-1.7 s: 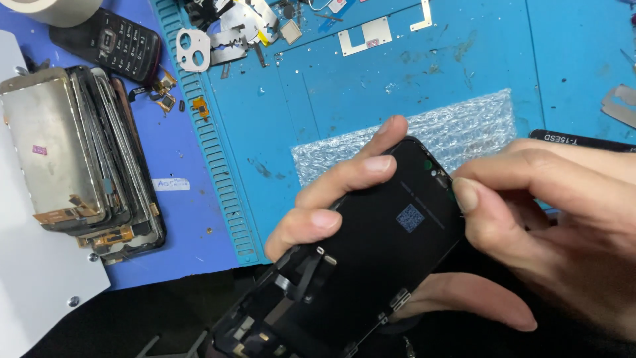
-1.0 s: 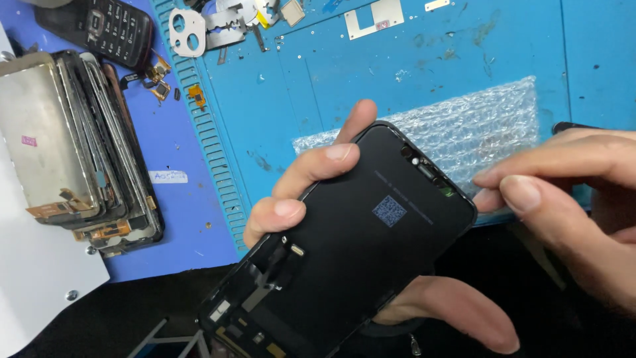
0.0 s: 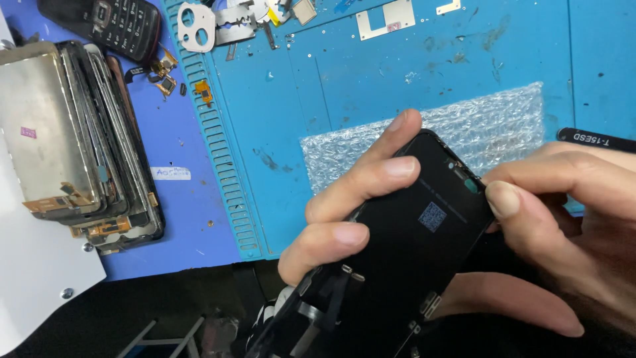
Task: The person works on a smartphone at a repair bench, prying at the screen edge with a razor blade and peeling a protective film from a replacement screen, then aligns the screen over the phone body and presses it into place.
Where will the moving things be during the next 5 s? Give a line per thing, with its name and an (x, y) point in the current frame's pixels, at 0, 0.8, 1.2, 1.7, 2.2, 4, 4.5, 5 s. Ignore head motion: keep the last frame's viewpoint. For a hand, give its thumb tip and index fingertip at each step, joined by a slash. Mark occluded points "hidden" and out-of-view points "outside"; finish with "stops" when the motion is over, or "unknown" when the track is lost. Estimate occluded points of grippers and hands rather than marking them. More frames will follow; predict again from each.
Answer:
black smartphone screen assembly: (383, 261) (384, 265) (380, 257) (471, 268) (452, 299) (424, 268) (408, 268) (410, 270)
double-edge razor blade: outside outside outside outside outside (479, 205) (459, 201) (467, 198)
left hand: (345, 270)/(362, 244) (416, 274)/(374, 231) (466, 253)/(388, 212) (485, 256)/(423, 213) (446, 266)/(462, 245) (403, 249)/(418, 228) (391, 257)/(405, 242) (389, 269)/(399, 251)
right hand: (493, 190)/(482, 183) (490, 176)/(487, 167) (494, 163)/(483, 163) (520, 140)/(505, 143) outside (495, 244)/(466, 195) (480, 240)/(446, 191) (487, 228)/(458, 189)

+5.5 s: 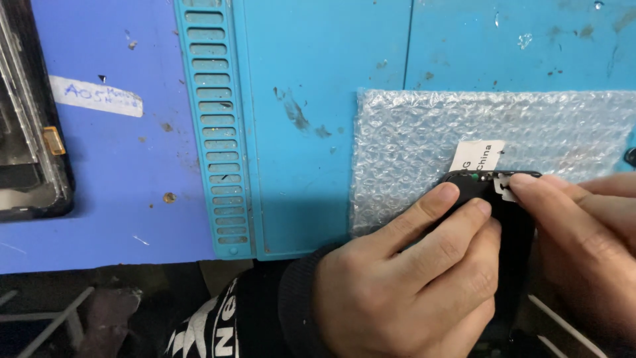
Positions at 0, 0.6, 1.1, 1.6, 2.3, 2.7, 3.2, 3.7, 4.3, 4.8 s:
black smartphone screen assembly: (487, 278) (491, 275) (494, 271) (490, 267) (482, 265) (483, 265) (481, 267) (477, 268) stops
left hand: (457, 298)/(466, 259) (476, 304)/(476, 275) (514, 245)/(495, 155) (511, 222)/(479, 165) (491, 191)/(449, 184) (472, 182)/(454, 180) (463, 179)/(454, 178) (463, 182)/(451, 183) (455, 173)/(440, 194) (458, 177)/(445, 189)
right hand: (524, 219)/(528, 181) (521, 246)/(522, 180) (512, 243)/(523, 175) (521, 236)/(518, 178) (519, 234)/(518, 179) (511, 237)/(516, 178) (510, 239)/(512, 177) (517, 239)/(520, 181) (504, 240)/(516, 180) (507, 242)/(521, 182)

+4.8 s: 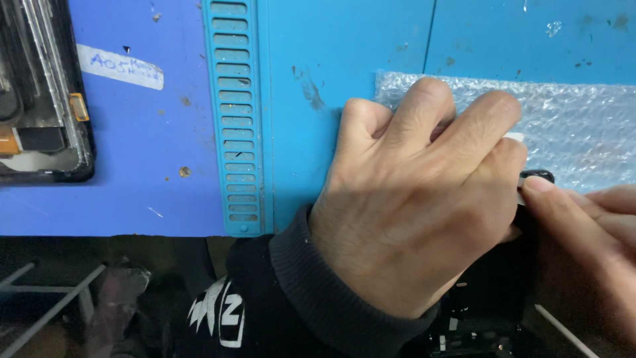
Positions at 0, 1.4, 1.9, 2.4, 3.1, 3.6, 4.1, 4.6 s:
double-edge razor blade: (522, 192) hidden (533, 190) (535, 204) (519, 196) stops
left hand: (476, 172)/(462, 184) (480, 167)/(459, 190) (480, 180)/(464, 186) (505, 236)/(489, 161) (489, 187)/(467, 187) (489, 183)/(470, 187) (498, 186)/(477, 183) (493, 195)/(475, 183)
right hand: (520, 246)/(541, 184) (530, 245)/(526, 182) (549, 232)/(550, 188) (538, 240)/(542, 194) (531, 242)/(534, 190) (530, 247)/(524, 183) (522, 245)/(517, 193) (540, 239)/(533, 189)

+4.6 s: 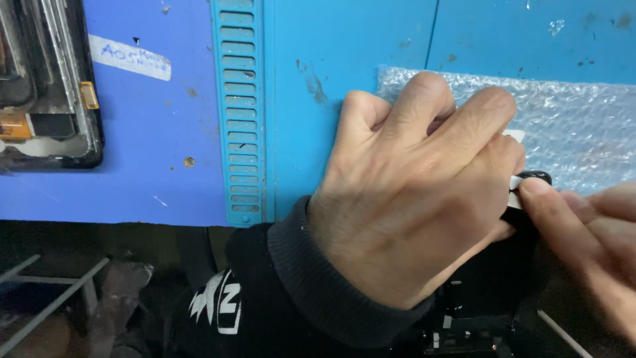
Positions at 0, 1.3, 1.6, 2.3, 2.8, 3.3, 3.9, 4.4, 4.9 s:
black smartphone screen assembly: (485, 266) (484, 267) (483, 268) (483, 265) (485, 263) (488, 267) (499, 273) (495, 273) (492, 273)
double-edge razor blade: (516, 193) hidden hidden hidden (528, 204) (519, 204) (520, 194) (515, 191) (513, 188)
left hand: (488, 191)/(471, 179) (483, 174)/(464, 185) (484, 188)/(470, 182) (479, 175)/(464, 182) (508, 235)/(493, 167) (513, 238)/(495, 180) (510, 210)/(499, 184) (505, 202)/(488, 184) (513, 202)/(491, 183)
right hand: (537, 238)/(531, 188) (526, 238)/(520, 185) (520, 243)/(513, 186) (537, 228)/(522, 183) (533, 253)/(553, 208) (535, 233)/(526, 207) (531, 264)/(526, 200) (539, 258)/(519, 199) (551, 235)/(519, 206)

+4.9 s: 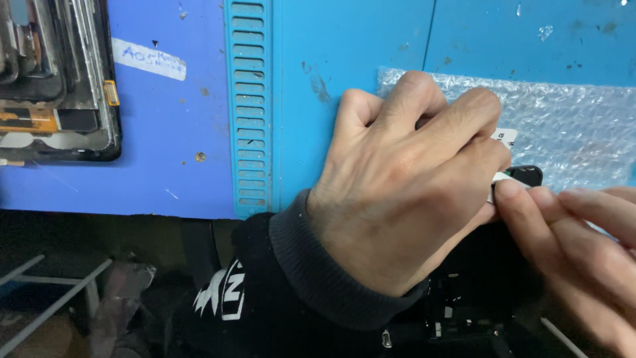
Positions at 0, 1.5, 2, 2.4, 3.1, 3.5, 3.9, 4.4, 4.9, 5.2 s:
black smartphone screen assembly: (477, 261) (486, 262) (543, 284) outside outside outside outside (631, 182) (619, 183) (629, 188)
double-edge razor blade: (503, 185) hidden hidden hidden outside outside outside (623, 184) (608, 183) (611, 179)
left hand: (497, 194)/(475, 176) (495, 225)/(498, 170) (608, 303)/outside unknown
right hand: (540, 230)/(507, 201) (564, 318)/(561, 308) (554, 299)/(559, 284) (619, 321)/(630, 308) outside outside outside outside/(629, 164) (627, 173)/(603, 167) (618, 187)/(595, 181)

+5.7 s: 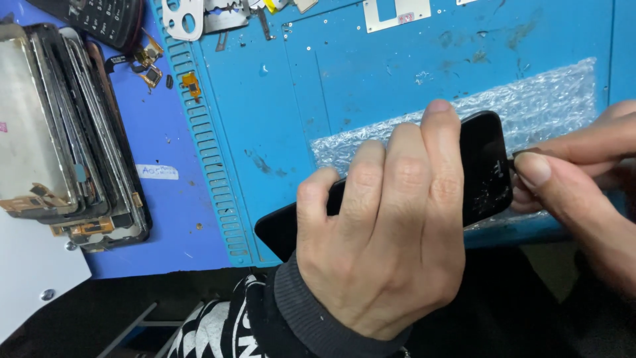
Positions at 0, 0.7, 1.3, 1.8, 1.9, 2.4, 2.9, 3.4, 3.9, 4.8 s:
black smartphone screen assembly: (388, 193) (382, 196) (378, 202) (372, 198) (369, 199) (377, 190) (374, 193) (366, 202) (363, 204) (360, 203)
double-edge razor blade: (519, 164) (516, 165) (514, 167) (512, 170) (510, 170) (510, 167) (498, 175) (493, 172) (495, 177) (502, 180)
left hand: (432, 167)/(439, 100) (428, 173)/(434, 107) (429, 173)/(435, 109) (424, 175)/(425, 109) (422, 176)/(422, 114) (427, 165)/(430, 93) (501, 205)/(426, 130) (474, 224)/(421, 142) (473, 231)/(419, 146) (418, 188)/(410, 148)
right hand: (530, 161)/(525, 158) (527, 155)/(518, 161) (530, 156)/(523, 162) (527, 162)/(522, 168) (527, 161)/(525, 164) (519, 159)/(527, 157) (507, 170)/(508, 168) (501, 159)/(507, 160) (502, 168)/(502, 168) (506, 169)/(514, 166)

